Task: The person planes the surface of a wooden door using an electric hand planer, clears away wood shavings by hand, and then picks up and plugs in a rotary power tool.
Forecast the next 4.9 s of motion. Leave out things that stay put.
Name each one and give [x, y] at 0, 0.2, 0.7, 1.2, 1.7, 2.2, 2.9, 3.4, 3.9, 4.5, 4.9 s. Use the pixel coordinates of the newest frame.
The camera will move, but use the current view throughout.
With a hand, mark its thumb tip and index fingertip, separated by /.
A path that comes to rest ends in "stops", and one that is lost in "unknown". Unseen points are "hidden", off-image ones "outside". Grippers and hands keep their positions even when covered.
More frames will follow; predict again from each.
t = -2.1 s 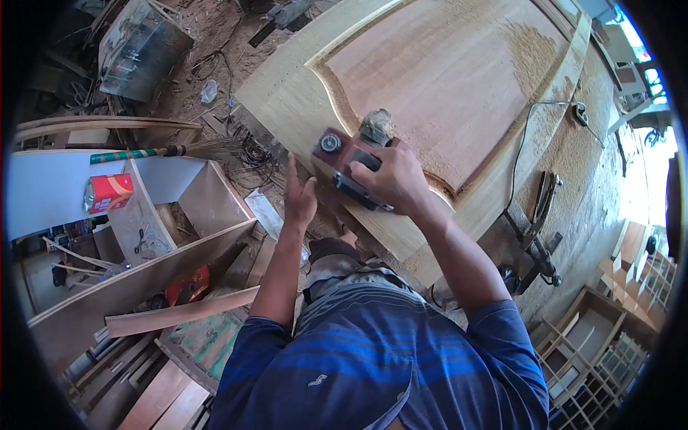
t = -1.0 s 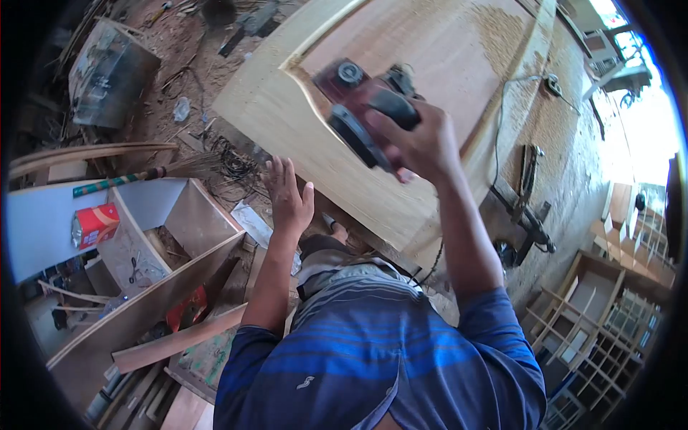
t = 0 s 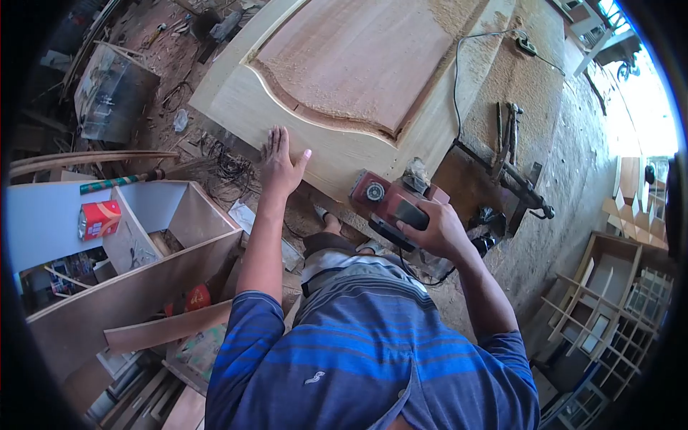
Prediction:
red electric hand planer: [402, 209] [377, 192] [294, 146] [226, 116] [397, 188] [413, 222] [312, 160] [235, 109] [209, 80] [437, 189] [455, 233]
left hand: [307, 152]/[281, 126] [300, 150]/[280, 126] [246, 149]/[239, 138] [232, 170]/[227, 160] [292, 159]/[278, 139] [312, 165]/[292, 137] [261, 129]/[254, 117] [196, 121]/[193, 114] [197, 135]/[193, 129] [331, 169]/[314, 134] [370, 184]/[339, 141]
right hand: [401, 227]/[409, 213] [378, 210]/[387, 196] [287, 160]/[295, 149] [208, 122]/[220, 116] [400, 201]/[405, 190] [414, 235]/[426, 233] [304, 173]/[318, 164] [217, 113]/[238, 118] [187, 79]/[202, 80] [433, 201]/[443, 203] [456, 245]/[458, 242]

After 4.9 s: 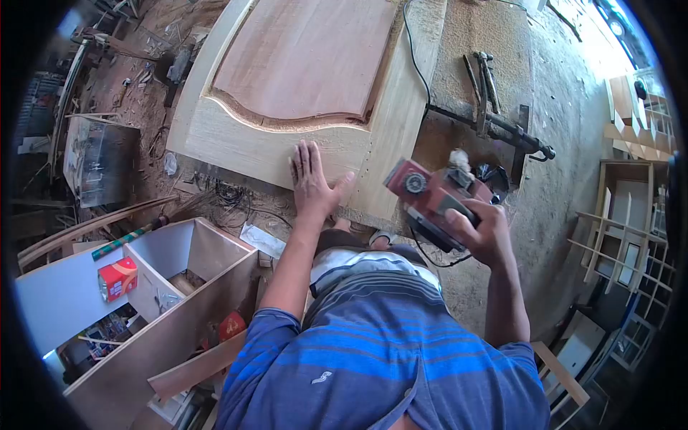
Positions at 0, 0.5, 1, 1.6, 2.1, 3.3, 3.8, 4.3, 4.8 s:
red electric hand planer: [443, 201] [403, 173] [351, 135] [245, 131] [196, 111] [411, 167] [367, 138] [290, 141] [214, 131]
left hand: [350, 174]/[308, 142] [305, 162]/[266, 139] [252, 145]/[218, 134] [206, 138]/[186, 132] [190, 148]/[174, 145] [311, 153]/[266, 136] unknown
right hand: [445, 214]/[450, 210] [408, 174]/[418, 177] [364, 140]/[378, 138] [242, 138]/[253, 129] [180, 114]/[197, 115] [421, 176]/[428, 173] [382, 143]/[399, 143] [298, 147]/[314, 142] [210, 134]/[226, 128]

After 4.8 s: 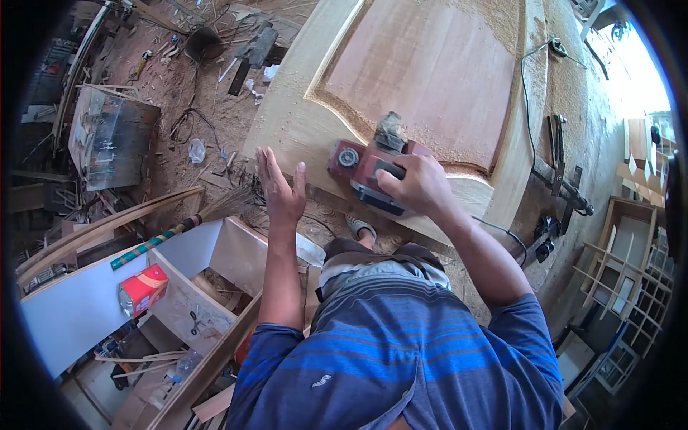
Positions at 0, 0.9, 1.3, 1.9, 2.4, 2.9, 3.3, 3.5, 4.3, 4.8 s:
red electric hand planer: [377, 169] [354, 134] [526, 251] [527, 242] [508, 207] [477, 195] [426, 182] [378, 161] [426, 180] [525, 211]
left hand: [303, 166]/[265, 148] [300, 184]/[268, 165] [423, 202]/[397, 166] [419, 183]/[373, 154] [404, 175]/[359, 150] [367, 179]/[326, 161] [334, 170]/[295, 153] [312, 163]/[274, 148] [359, 184]/[318, 165] [434, 223]/[405, 199]
right hand: [382, 177]/[386, 166] [343, 154]/[354, 138] [526, 267]/[525, 262] [530, 254]/[528, 251] [515, 223]/[512, 205] [487, 208]/[478, 190] [433, 198]/[425, 173] [376, 174]/[376, 154] [412, 191]/[412, 177] [534, 219]/[532, 206]

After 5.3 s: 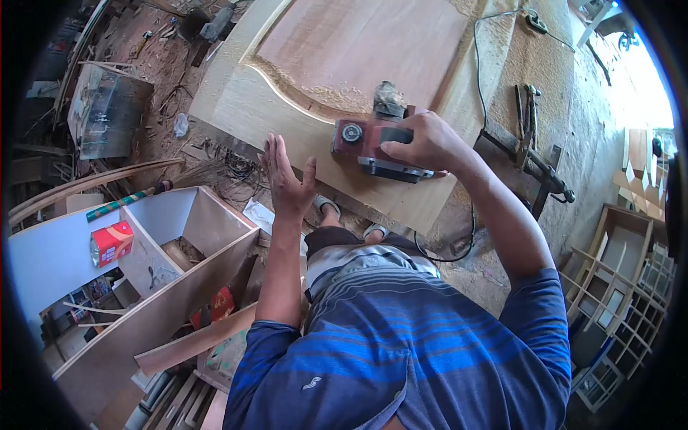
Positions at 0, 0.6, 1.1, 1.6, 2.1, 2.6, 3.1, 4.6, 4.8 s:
red electric hand planer: [383, 141] [251, 95] [292, 113] [450, 186] [383, 170] [269, 121] [324, 136] [247, 91] [238, 78]
right hand: [389, 148]/[389, 136] [225, 98]/[245, 98] [260, 118]/[277, 121] [455, 204]/[452, 183] [377, 185]/[385, 173] [232, 127]/[247, 128] [292, 150]/[302, 145] [220, 99]/[239, 103] [206, 79]/[223, 84]

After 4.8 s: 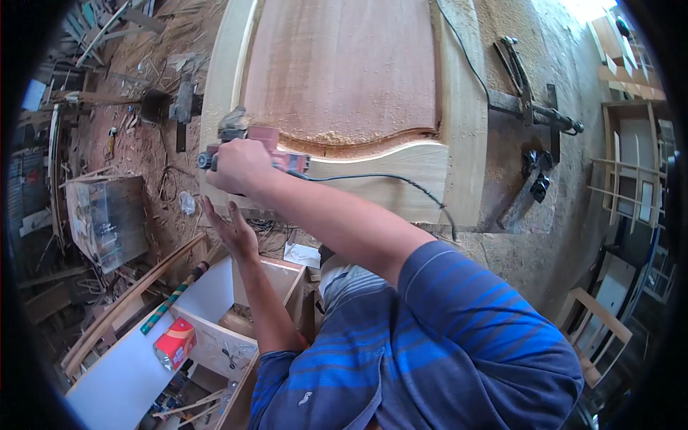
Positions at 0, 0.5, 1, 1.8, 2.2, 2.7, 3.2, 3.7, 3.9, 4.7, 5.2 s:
red electric hand planer: [243, 158] [386, 166] [477, 154] [320, 188] [338, 190] [483, 208] [430, 216] [305, 194] [328, 200] [482, 220] [339, 200]
left hand: [231, 201]/[204, 197] [304, 189]/[270, 177] [356, 190]/[325, 171] [246, 189]/[221, 176] [256, 190]/[228, 180] [347, 188]/[316, 169] [302, 188]/[268, 174] [236, 190]/[209, 179] [241, 192]/[213, 181] [324, 187]/[291, 174] [244, 199]/[219, 191]
right hand: [212, 175]/[229, 170] [377, 181]/[378, 168] [489, 163]/[481, 145] [289, 214]/[303, 204] [310, 215]/[318, 204] [492, 226]/[487, 212] [427, 238]/[435, 227] [271, 220]/[283, 210] [300, 228]/[311, 218] [486, 242]/[491, 233] [311, 227]/[319, 213]

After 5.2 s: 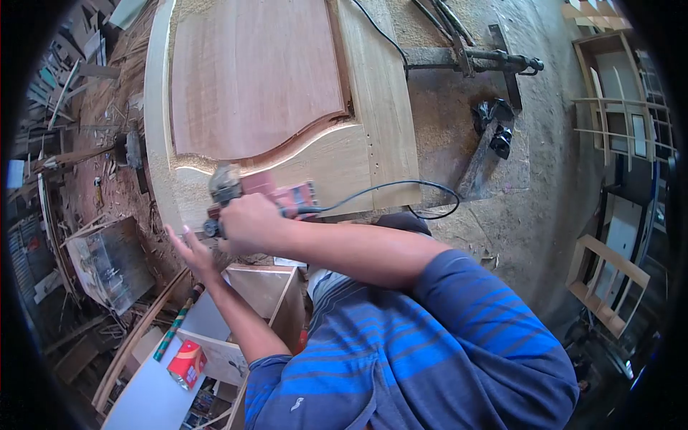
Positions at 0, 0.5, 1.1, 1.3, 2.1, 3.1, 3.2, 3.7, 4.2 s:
red electric hand planer: [252, 211] [262, 197] [416, 157] [370, 162] [218, 190] [351, 152] [316, 168] [207, 218] [324, 199]
left hand: [183, 227]/[167, 224] [200, 214]/[184, 206] [257, 196]/[215, 195] [248, 198]/[214, 196] [207, 226]/[182, 232] [255, 193]/[223, 192] [236, 200]/[210, 202] [170, 248]/[160, 245] [225, 211]/[203, 209]
right hand: [228, 242]/[238, 227] [241, 229]/[253, 217] [431, 174]/[433, 157] [373, 182]/[381, 168] [194, 222]/[207, 202] [357, 169]/[356, 152] [318, 187]/[323, 173] [182, 249]/[196, 234] [308, 226]/[324, 213]

